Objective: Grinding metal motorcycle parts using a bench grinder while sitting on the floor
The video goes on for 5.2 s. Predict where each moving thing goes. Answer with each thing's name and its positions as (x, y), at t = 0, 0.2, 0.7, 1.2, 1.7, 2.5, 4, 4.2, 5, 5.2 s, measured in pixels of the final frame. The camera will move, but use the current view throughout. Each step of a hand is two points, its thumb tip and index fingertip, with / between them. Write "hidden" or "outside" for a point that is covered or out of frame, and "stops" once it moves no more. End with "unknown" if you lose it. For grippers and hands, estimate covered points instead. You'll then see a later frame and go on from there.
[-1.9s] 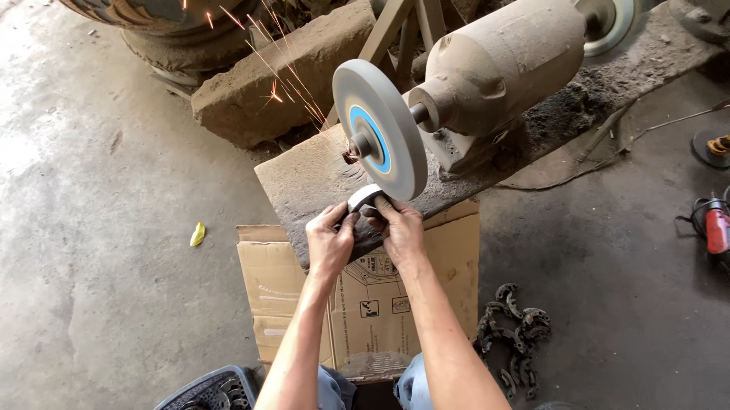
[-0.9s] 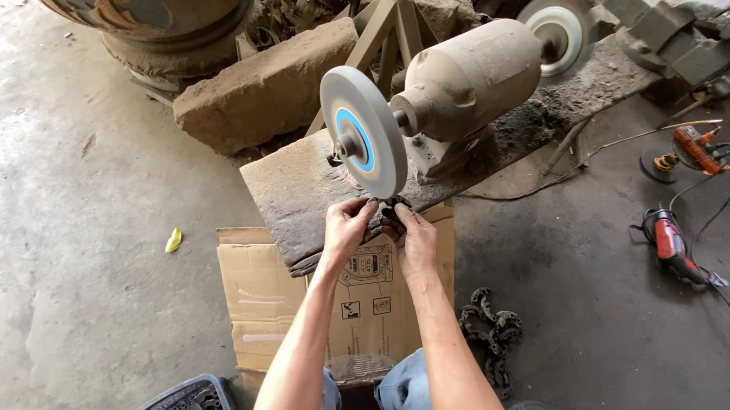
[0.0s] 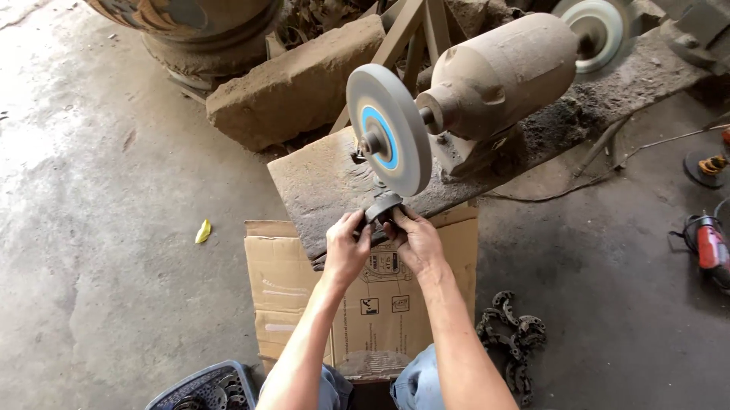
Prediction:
curved metal clutch shoe: (382, 207) (393, 206) (393, 204) (375, 203) (302, 258) outside hidden hidden hidden hidden
left hand: (368, 225)/(368, 209) (377, 213)/(377, 198) (378, 214)/(379, 198) (363, 221)/(361, 206) (302, 285)/(305, 271) outside unknown
right hand: (395, 210)/(396, 206) (409, 208)/(410, 206) (409, 203)/(411, 200) (390, 202)/(392, 199) (359, 229)/(357, 231) (328, 253)/(322, 250) (323, 264)/(321, 262) (423, 246)/(416, 246) (519, 300)/(523, 303) (516, 304)/(518, 310)

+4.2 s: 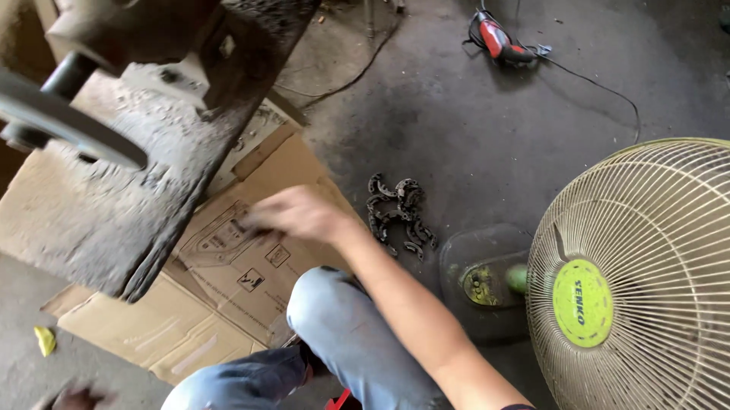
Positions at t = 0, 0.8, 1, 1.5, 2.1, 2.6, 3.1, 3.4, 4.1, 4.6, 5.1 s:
curved metal clutch shoe: hidden (410, 191) (409, 195) (285, 203) (223, 183) (224, 183) (222, 180) (213, 180) (222, 178) (230, 178) (228, 182)
left hand: (129, 379)/(125, 366) (286, 285)/(273, 270) (290, 275)/(278, 261) (286, 231)/(270, 211) (208, 200)/(206, 194) (209, 186)/(208, 182) (209, 186)/(206, 178) (208, 188)/(205, 181) (214, 186)/(210, 179) stops
right hand: (247, 217)/(247, 220) (405, 197)/(409, 197) (402, 203)/(407, 206) (288, 196)/(284, 208) (239, 173)/(242, 171) (234, 163)/(237, 161) (233, 159)/(234, 155) (229, 162)/(230, 157) (232, 158)/(231, 153) (238, 155)/(238, 150) (238, 159)/(239, 155)

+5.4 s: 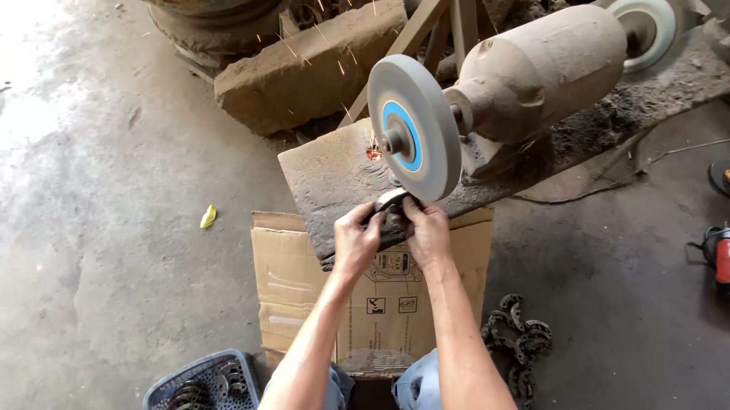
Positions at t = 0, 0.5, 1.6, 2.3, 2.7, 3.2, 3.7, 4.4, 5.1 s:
curved metal clutch shoe: (391, 200) (393, 208) (385, 204) (383, 210) (382, 205) (385, 203) (384, 202) (383, 204) (410, 209)
left hand: (383, 217)/(384, 206) (384, 224)/(384, 211) (373, 220)/(373, 206) (372, 229)/(369, 216) (375, 221)/(374, 209) (380, 219)/(377, 208) (374, 217)/(371, 206) (377, 217)/(374, 203) (399, 214)/(401, 208)
right hand: (407, 194)/(406, 192) (408, 204)/(409, 199) (402, 198)/(400, 198) (397, 209)/(398, 208) (396, 201)/(395, 205) (400, 204)/(400, 204) (397, 203)/(396, 202) (404, 203)/(404, 205) (427, 197)/(426, 198)

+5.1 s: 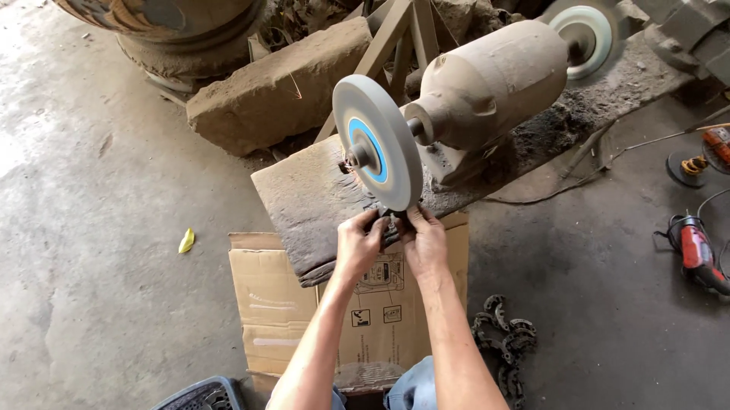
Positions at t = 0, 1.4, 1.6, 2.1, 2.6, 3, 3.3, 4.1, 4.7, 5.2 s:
curved metal clutch shoe: (394, 214) (380, 205) (377, 206) (386, 205) (389, 205) (384, 203) (388, 209) (377, 208) stops
left hand: (383, 219)/(385, 213) (371, 220)/(371, 209) (371, 217)/(369, 205) (378, 213)/(378, 207) (384, 210)/(381, 202) (376, 216)/(374, 205) (381, 212)/(379, 203) (373, 226)/(375, 218) (375, 220)/(375, 211) (374, 221)/(372, 208)
right hand: (410, 202)/(409, 202) (396, 201)/(397, 202) (399, 202)/(399, 203) (404, 200)/(405, 200) (411, 197)/(413, 195) (402, 201)/(405, 200) (408, 199)/(409, 200) (393, 202)/(393, 202) (398, 204)/(399, 201) (399, 206)/(400, 202)

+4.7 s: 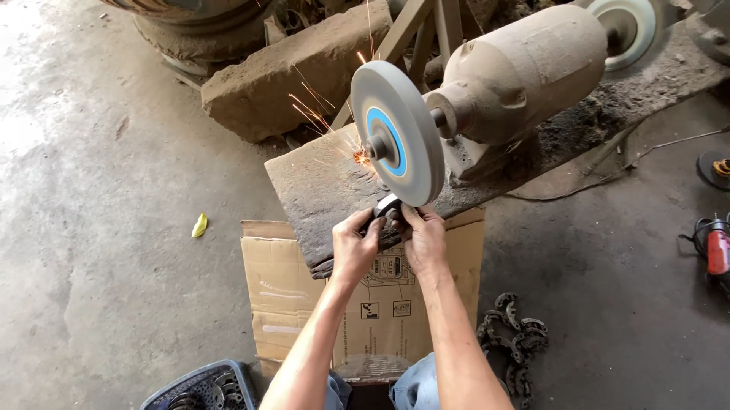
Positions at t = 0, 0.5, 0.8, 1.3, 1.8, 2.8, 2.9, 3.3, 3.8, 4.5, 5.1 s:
curved metal clutch shoe: (387, 205) (387, 206) (383, 204) (390, 209) (385, 208) (375, 208) (374, 208) (381, 208) (375, 208) (369, 204) (406, 206)
left hand: (381, 217)/(381, 208) (380, 218)/(379, 205) (378, 218)/(376, 204) (381, 223)/(381, 211) (379, 216)/(380, 203) (369, 225)/(367, 213) (367, 225)/(365, 213) (377, 222)/(374, 209) (365, 224)/(362, 211) (355, 220)/(353, 206) (394, 206)/(396, 208)
right hand: (405, 200)/(406, 197) (406, 203)/(407, 198) (403, 200)/(403, 196) (406, 202)/(406, 202) (404, 204)/(404, 203) (388, 204)/(387, 207) (388, 204)/(387, 207) (396, 207)/(396, 210) (391, 207)/(391, 207) (383, 206)/(384, 204) (422, 208)/(422, 207)

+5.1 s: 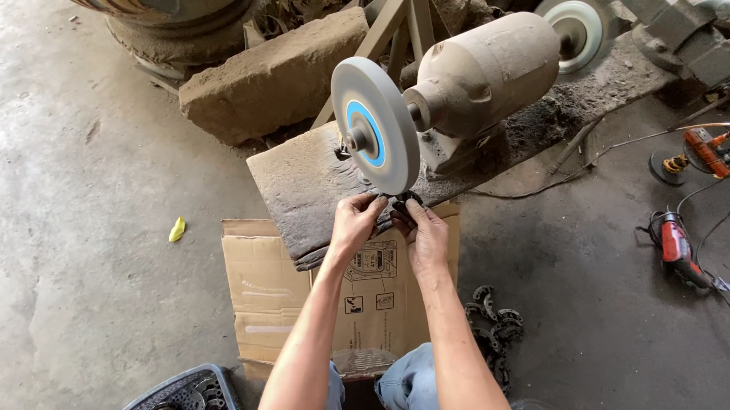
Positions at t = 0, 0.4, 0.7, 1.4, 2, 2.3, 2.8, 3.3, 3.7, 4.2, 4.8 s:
curved metal clutch shoe: (396, 202) (383, 201) (372, 204) (388, 204) (373, 212) (374, 211) (377, 203) (367, 199) (398, 204) (405, 203) (397, 211)
left hand: (384, 200)/(386, 203) (375, 210)/(379, 209) (367, 221)/(372, 221) (375, 210)/(376, 196) (359, 228)/(361, 216) (368, 228)/(370, 223) (373, 208)/(374, 204) (356, 209)/(356, 203) (392, 207)/(392, 200) (402, 203)/(401, 195) (392, 218)/(393, 217)
right hand: (411, 203)/(411, 203) (396, 194)/(399, 193) (382, 200)/(382, 199) (404, 203)/(404, 202) (387, 212)/(388, 209) (388, 211)/(388, 209) (395, 205)/(393, 205) (380, 203)/(382, 201) (420, 191)/(418, 194) (427, 186)/(428, 191) (407, 192)/(407, 194)

